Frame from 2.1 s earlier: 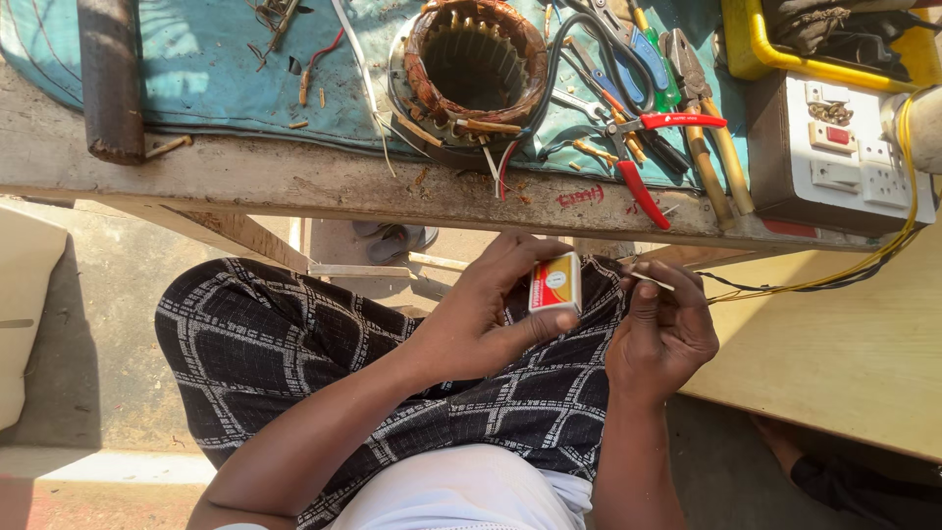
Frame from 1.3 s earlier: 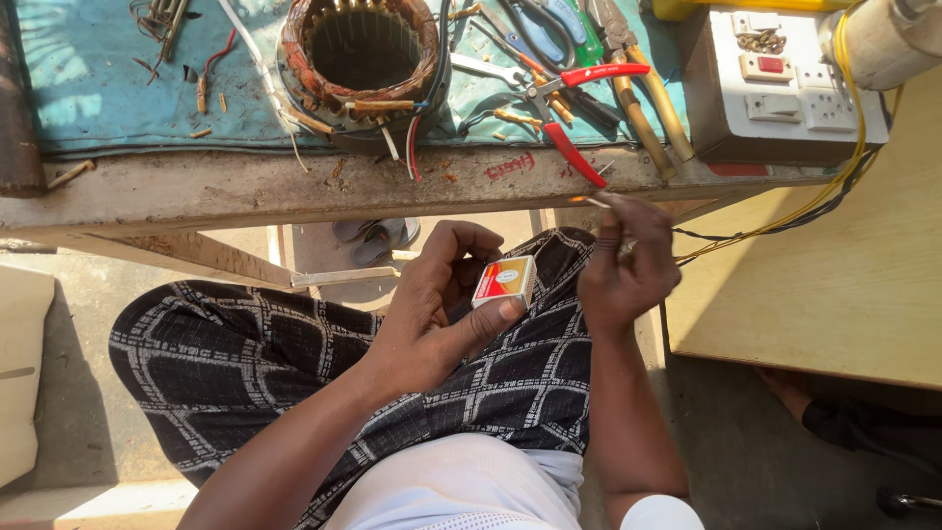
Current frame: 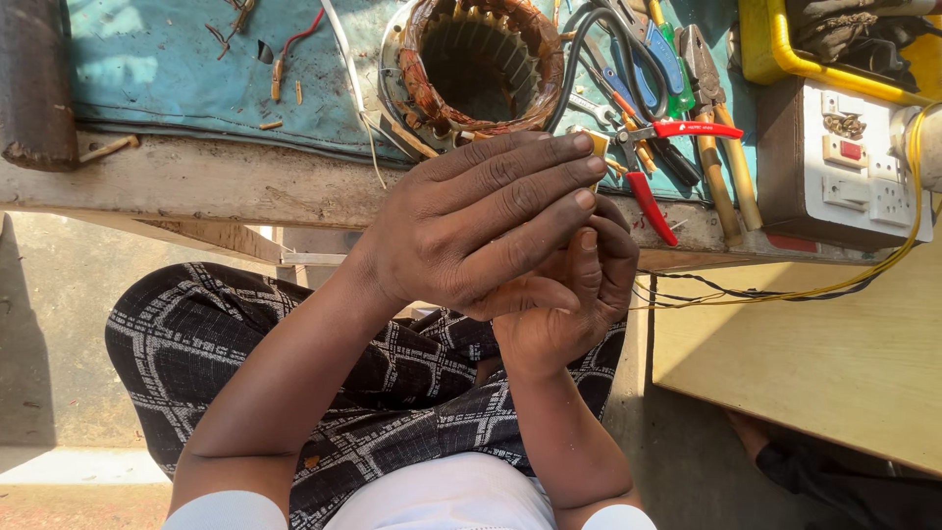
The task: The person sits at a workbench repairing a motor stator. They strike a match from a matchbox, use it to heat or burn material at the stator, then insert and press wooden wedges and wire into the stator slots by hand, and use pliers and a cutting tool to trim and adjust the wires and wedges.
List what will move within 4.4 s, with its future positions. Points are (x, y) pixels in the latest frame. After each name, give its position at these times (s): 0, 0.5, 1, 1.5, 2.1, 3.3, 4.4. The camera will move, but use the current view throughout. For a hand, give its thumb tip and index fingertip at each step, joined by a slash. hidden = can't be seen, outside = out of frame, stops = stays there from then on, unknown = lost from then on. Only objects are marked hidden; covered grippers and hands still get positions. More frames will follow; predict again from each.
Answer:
left hand: (572, 295)/(588, 185) (575, 297)/(575, 192) (576, 308)/(562, 199) (564, 308)/(541, 201) (558, 308)/(536, 198) (553, 317)/(525, 203) (503, 332)/(427, 196)
right hand: (592, 245)/(578, 232) (596, 241)/(586, 226) (596, 239)/(586, 224) (590, 239)/(582, 225) (596, 241)/(589, 226) (594, 230)/(584, 218) (558, 336)/(560, 328)

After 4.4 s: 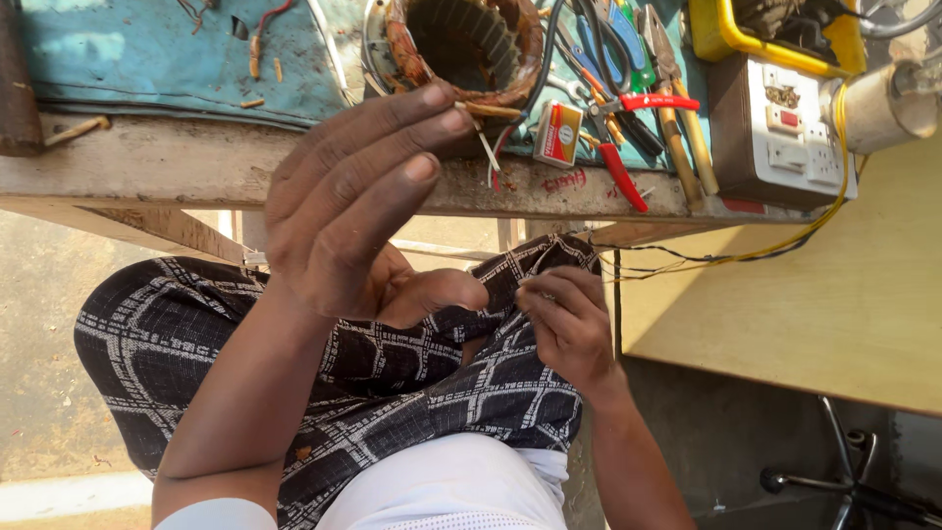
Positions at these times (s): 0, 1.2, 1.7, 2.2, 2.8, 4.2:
thin dark scraping blade: hidden hidden hidden (667, 6) (566, 189) (569, 231)
left hand: (501, 301)/(428, 166) (412, 161)/(411, 145) (404, 170)/(395, 150) (431, 211)/(416, 184) (522, 228)/(513, 194) (508, 211)/(524, 159)
right hand: (537, 314)/(538, 306) (695, 137)/(703, 122) (574, 58)/(588, 24) outside (580, 173)/(578, 161) (602, 170)/(607, 152)

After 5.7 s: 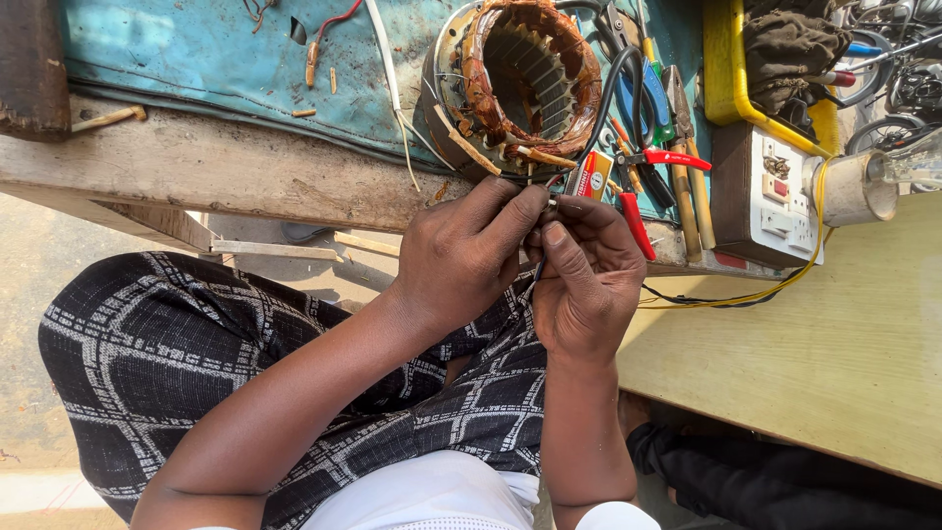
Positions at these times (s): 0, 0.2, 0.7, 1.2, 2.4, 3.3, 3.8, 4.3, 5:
thin dark scraping blade: (548, 228) (543, 250) (560, 270) (564, 264) (561, 219) (574, 192) (580, 215) (560, 220) (571, 230)
right hand: (558, 231)/(570, 200) (561, 228)/(569, 199) (582, 243)/(590, 217) (586, 239)/(593, 211) (561, 239)/(579, 203) (559, 217)/(589, 189) (587, 225)/(612, 210) (553, 239)/(582, 218) (566, 244)/(586, 226)

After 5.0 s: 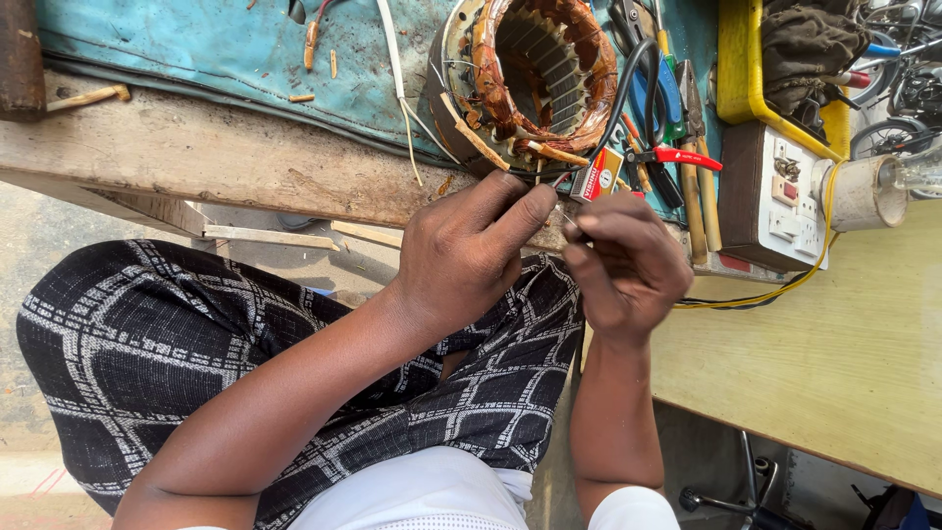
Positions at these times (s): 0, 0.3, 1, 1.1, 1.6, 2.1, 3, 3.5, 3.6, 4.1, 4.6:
thin dark scraping blade: (574, 228) (587, 225) (557, 212) (561, 213) (583, 218) (587, 222) (593, 230) (558, 251) (561, 246) (562, 228) (564, 222)
right hand: (569, 243)/(590, 225) (612, 207)/(621, 196) (552, 206)/(571, 185) (548, 205)/(564, 182) (573, 219)/(605, 201) (592, 213)/(635, 184) (600, 225)/(629, 205) (571, 258)/(584, 232) (573, 253)/(589, 229) (569, 245)/(589, 215) (578, 241)/(590, 214)

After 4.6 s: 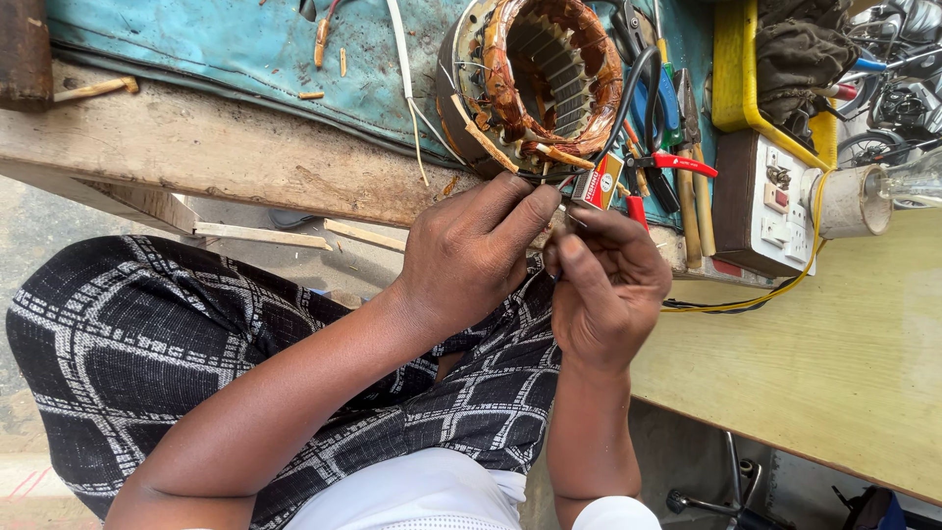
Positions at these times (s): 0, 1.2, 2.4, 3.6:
thin dark scraping blade: (562, 224) (592, 272) (573, 305) (609, 109)
black cable with red and white leads: (624, 103) (622, 104) (598, 93) (598, 93)
left hand: (530, 231)/(554, 186) (512, 234)/(548, 190) (497, 235)/(491, 226) (508, 516)/(546, 431)
right hand: (575, 242)/(588, 216) (623, 244)/(655, 235) (599, 292)/(623, 279) (613, 119)/(616, 105)

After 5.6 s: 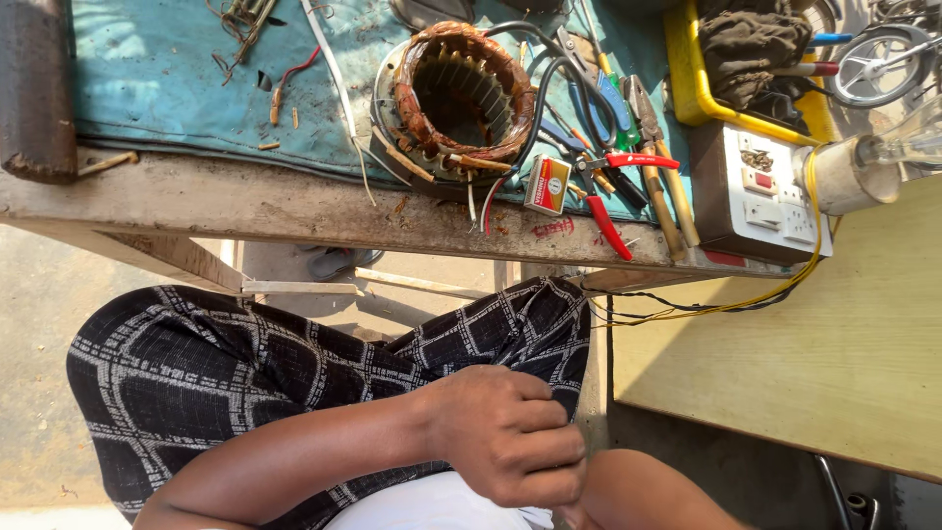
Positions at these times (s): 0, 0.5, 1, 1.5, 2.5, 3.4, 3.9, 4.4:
blue-handled wire cutter: (601, 100) (601, 100) (601, 100) (601, 100) (654, 51) (620, 285) (591, 283) (591, 231)
black cable with red and white leads: (539, 110) (539, 109) (538, 115) (531, 109) (556, 96) (542, 105) stops
left hand: (585, 512)/(553, 459) (507, 306)/(497, 281) (499, 253)/(532, 202) (490, 224)/(518, 195) (542, 228)/(567, 193) (538, 216)/(535, 196) (539, 217)/(540, 193) (535, 207)/(529, 191)
right hand: (750, 527)/outside (483, 234)/(493, 206) (533, 224)/(542, 224) (636, 137)/(644, 128) (662, 47)/(669, 37) (622, 290)/(629, 271) (590, 293)/(577, 268) (574, 244)/(599, 248)

